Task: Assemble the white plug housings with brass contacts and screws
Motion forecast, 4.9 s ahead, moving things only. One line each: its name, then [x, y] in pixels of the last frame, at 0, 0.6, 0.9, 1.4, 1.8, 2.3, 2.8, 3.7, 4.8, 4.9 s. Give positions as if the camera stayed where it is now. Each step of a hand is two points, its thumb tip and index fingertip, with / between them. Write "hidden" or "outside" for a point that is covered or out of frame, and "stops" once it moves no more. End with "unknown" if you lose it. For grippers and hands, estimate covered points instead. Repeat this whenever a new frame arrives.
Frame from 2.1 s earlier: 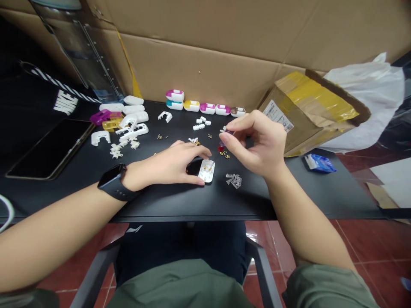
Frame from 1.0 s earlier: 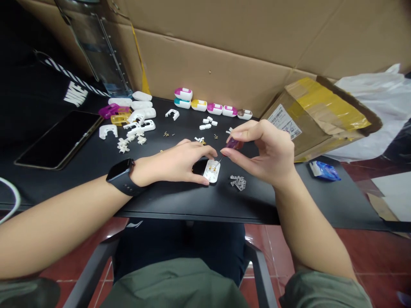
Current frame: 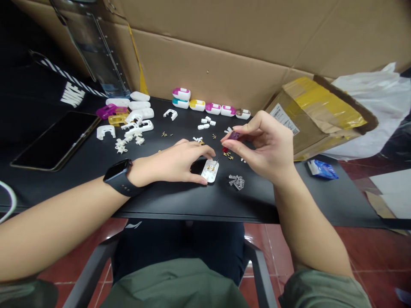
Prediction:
right hand: [224, 144]/[233, 138] [220, 141]/[237, 145] [222, 144]/[227, 134] [225, 146]/[219, 136] [221, 146]/[224, 146] [229, 144]/[217, 124] [221, 146]/[219, 130] [222, 146]/[217, 130] [220, 140]/[223, 132] [221, 141]/[221, 130]

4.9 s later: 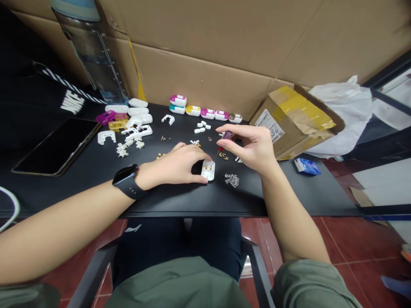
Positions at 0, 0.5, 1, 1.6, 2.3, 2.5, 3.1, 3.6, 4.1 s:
right hand: [217, 143]/[217, 133] [219, 140]/[218, 132] [221, 141]/[217, 127] [220, 139]/[216, 129] [221, 144]/[212, 127] [218, 148]/[213, 132] [218, 150]/[212, 132] [217, 150]/[212, 132] [222, 152]/[212, 131]

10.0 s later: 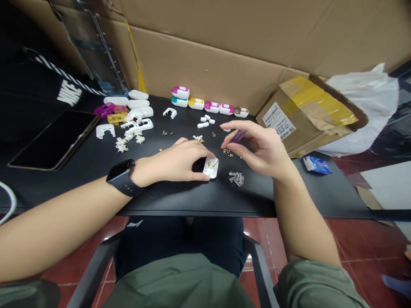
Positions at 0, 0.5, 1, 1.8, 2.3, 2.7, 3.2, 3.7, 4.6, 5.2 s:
right hand: [229, 147]/[220, 128] [228, 149]/[219, 129] [228, 147]/[220, 128] [227, 148]/[218, 130] [227, 148]/[218, 129] [228, 148]/[218, 130] [228, 148]/[218, 130] [227, 147]/[218, 128] [226, 144]/[215, 124] [221, 145]/[218, 132]

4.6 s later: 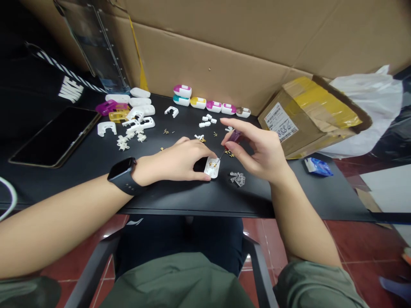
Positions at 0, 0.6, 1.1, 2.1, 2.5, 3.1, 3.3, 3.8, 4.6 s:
right hand: [229, 144]/[218, 123] [223, 145]/[221, 131] stops

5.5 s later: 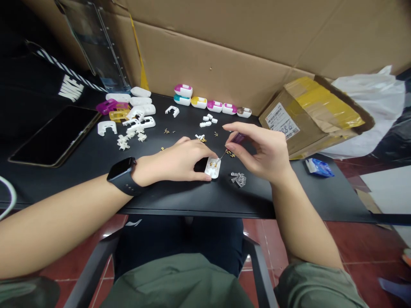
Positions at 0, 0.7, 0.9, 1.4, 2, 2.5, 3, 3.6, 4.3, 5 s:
right hand: [228, 145]/[222, 129] [228, 145]/[220, 130] [228, 145]/[220, 131] [229, 144]/[220, 130] [228, 146]/[220, 131] [230, 144]/[221, 129] [223, 148]/[220, 131] [226, 140]/[217, 122] [228, 144]/[218, 124] [230, 145]/[222, 124]

